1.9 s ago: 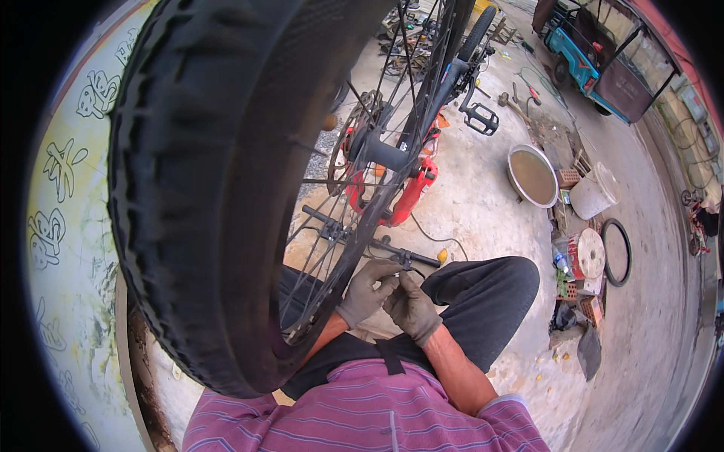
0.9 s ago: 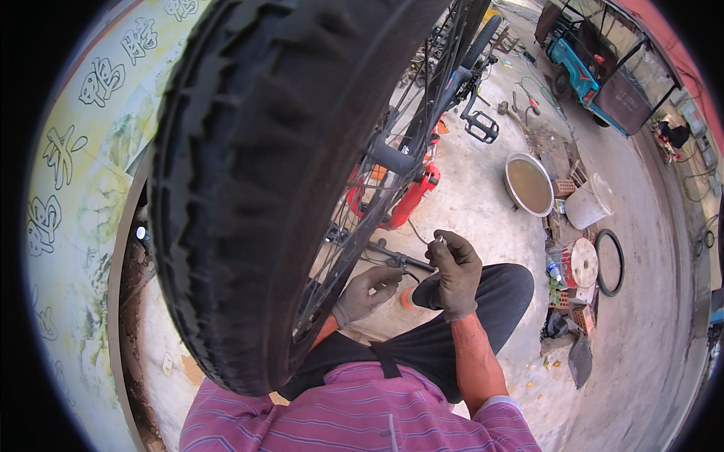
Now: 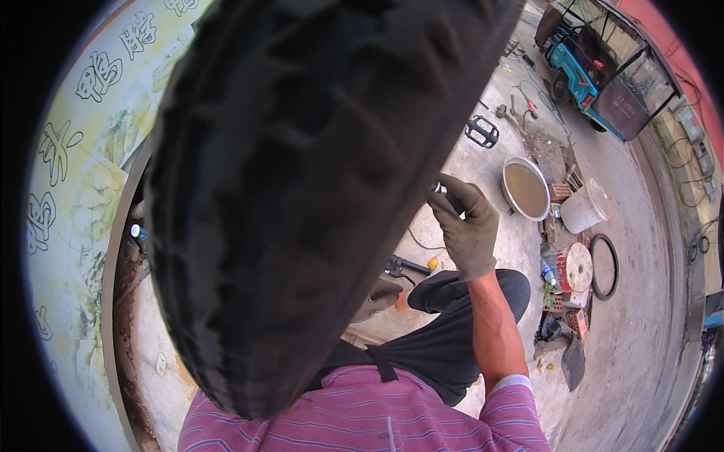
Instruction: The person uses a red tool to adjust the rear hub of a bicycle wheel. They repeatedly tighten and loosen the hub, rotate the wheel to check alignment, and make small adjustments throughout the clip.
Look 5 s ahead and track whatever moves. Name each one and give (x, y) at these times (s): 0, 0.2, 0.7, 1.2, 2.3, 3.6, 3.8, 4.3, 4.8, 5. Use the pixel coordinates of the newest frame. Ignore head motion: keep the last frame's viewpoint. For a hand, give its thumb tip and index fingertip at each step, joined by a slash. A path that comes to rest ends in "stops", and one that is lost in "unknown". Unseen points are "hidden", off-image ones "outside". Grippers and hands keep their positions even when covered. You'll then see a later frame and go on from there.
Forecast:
right hand: (435, 200)/(439, 180) (437, 202)/(441, 180) (438, 200)/(446, 179) (447, 187)/(446, 185) (447, 187)/(441, 194) (449, 187)/(444, 186) (444, 187)/(438, 197) (448, 183)/(437, 199) stops

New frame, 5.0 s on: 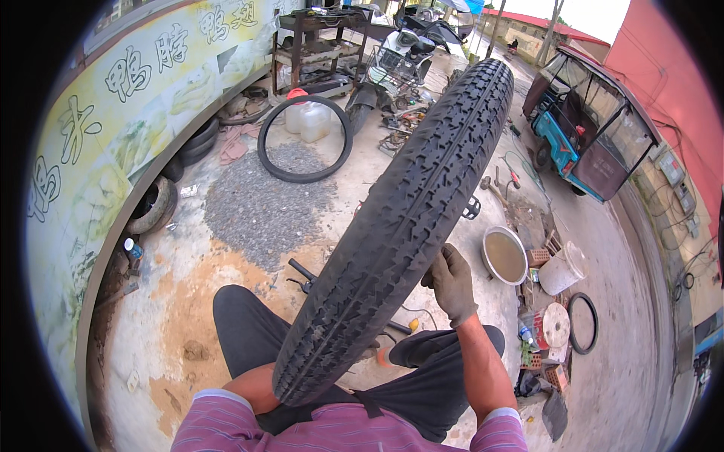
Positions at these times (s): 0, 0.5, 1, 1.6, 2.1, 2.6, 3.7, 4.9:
right hand: (435, 246)/(424, 261) (430, 249)/(427, 256) (440, 248)/(428, 256) (439, 264)/(442, 247) (434, 274)/(439, 249) (434, 275)/(438, 249) (433, 265)/(433, 249) (437, 244)/(427, 261)

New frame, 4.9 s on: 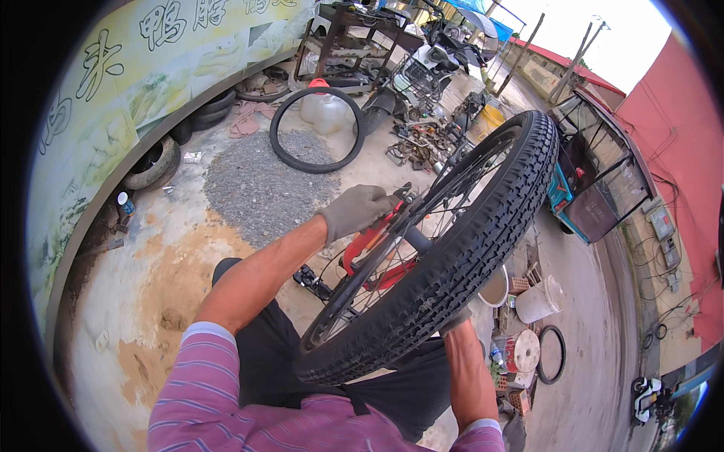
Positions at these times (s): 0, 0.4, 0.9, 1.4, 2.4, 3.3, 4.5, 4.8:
bicycle wheel with black tire: (441, 249) (441, 249) (417, 233) (379, 219) (382, 218) (381, 219) (376, 217) (372, 215)
left hand: (394, 203)/(385, 214) (406, 170)/(407, 170) (399, 172)/(433, 188) (277, 282)/(285, 285) (285, 304)/(295, 299) (276, 385)/(283, 308) (322, 368)/(330, 336) (319, 369)/(327, 335)
right hand: (443, 254)/(431, 268) (443, 251)/(425, 267) (439, 251)/(423, 268) (438, 252)/(421, 268) (441, 251)/(426, 267) (428, 255)/(433, 239) (437, 255)/(434, 243) (436, 255)/(433, 244)

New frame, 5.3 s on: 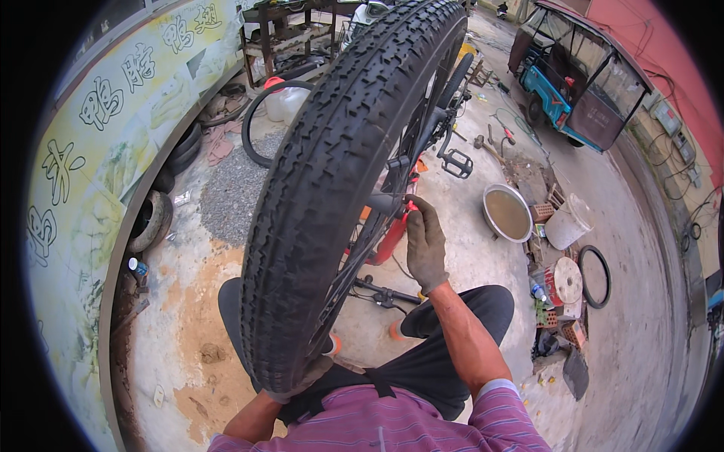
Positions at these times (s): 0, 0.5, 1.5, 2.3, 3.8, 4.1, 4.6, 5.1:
bicycle wheel with black tire: (339, 190) (337, 191) (341, 193) (409, 214) (373, 219) stops
left hand: (332, 367)/(324, 330) (338, 370)/(321, 329) (332, 367)/(322, 329) (339, 388)/(314, 336) (352, 193)/(362, 177) (354, 193)/(363, 174) (347, 196)/(363, 173) (346, 195)/(354, 170)
right hand: (414, 212)/(412, 199) (415, 212)/(414, 198) (417, 211)/(414, 199) (427, 215)/(422, 204) (444, 220)/(440, 201) (426, 218)/(421, 202) (408, 146)/(400, 130) (421, 176)/(414, 161)

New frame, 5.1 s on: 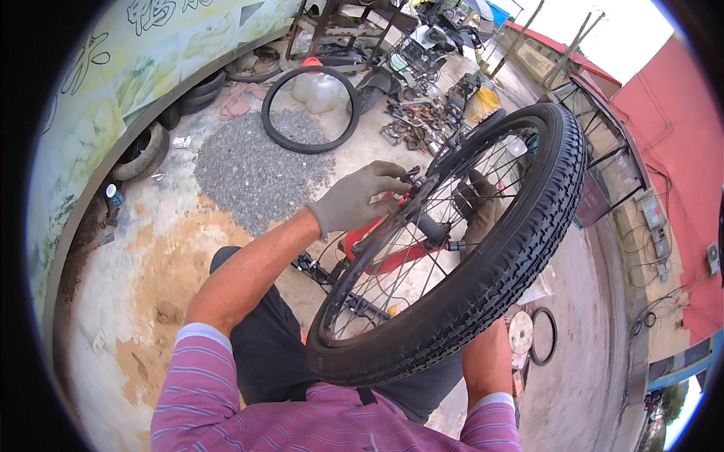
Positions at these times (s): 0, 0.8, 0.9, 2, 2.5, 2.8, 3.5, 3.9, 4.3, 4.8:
bicycle wheel with black tire: (455, 244) (455, 244) (455, 244) (602, 297) (560, 293) (540, 284) (402, 205) (377, 215) (392, 209) (448, 198)
left hand: (392, 206)/(406, 187) (387, 203)/(396, 186) (386, 203)/(398, 186) (393, 203)/(403, 176) (439, 215)/(449, 189) (437, 214)/(445, 189) (397, 206)/(403, 188) (379, 215)/(383, 199) (401, 132)/(377, 144) (501, 147)/(467, 108)
right hand: (459, 212)/(456, 197) (478, 186)/(449, 203) (477, 189)/(448, 206) (544, 217)/(601, 167) (538, 216)/(581, 166) (538, 213)/(571, 162) (465, 233)/(469, 217) (432, 244)/(440, 223) (467, 331)/(452, 336) outside

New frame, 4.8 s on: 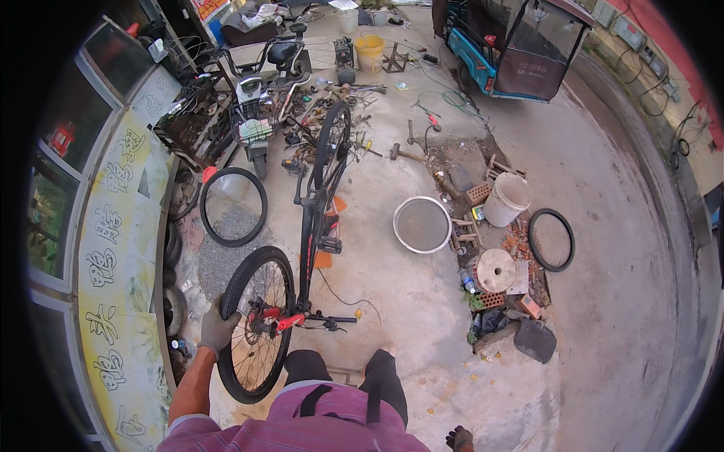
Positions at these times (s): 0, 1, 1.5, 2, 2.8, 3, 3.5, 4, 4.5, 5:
bicycle wheel with black tire: (257, 323) (270, 295) (269, 328) stops
left hand: (238, 315)/(223, 297) (280, 233)/(278, 231) (288, 253)/(284, 256) (330, 186)/(332, 192) (325, 162)/(329, 167) (326, 163)/(330, 165) (348, 152)/(351, 158) (370, 110)/(373, 114) stops
right hand: (457, 426)/(453, 428) (474, 281)/(472, 287) (459, 191)/(460, 197) (464, 144)/(465, 150) (449, 99)/(451, 106) (439, 91)/(441, 96) (418, 78)/(420, 83) (425, 68)/(427, 73) (423, 66)/(425, 71) (420, 65)/(422, 70)

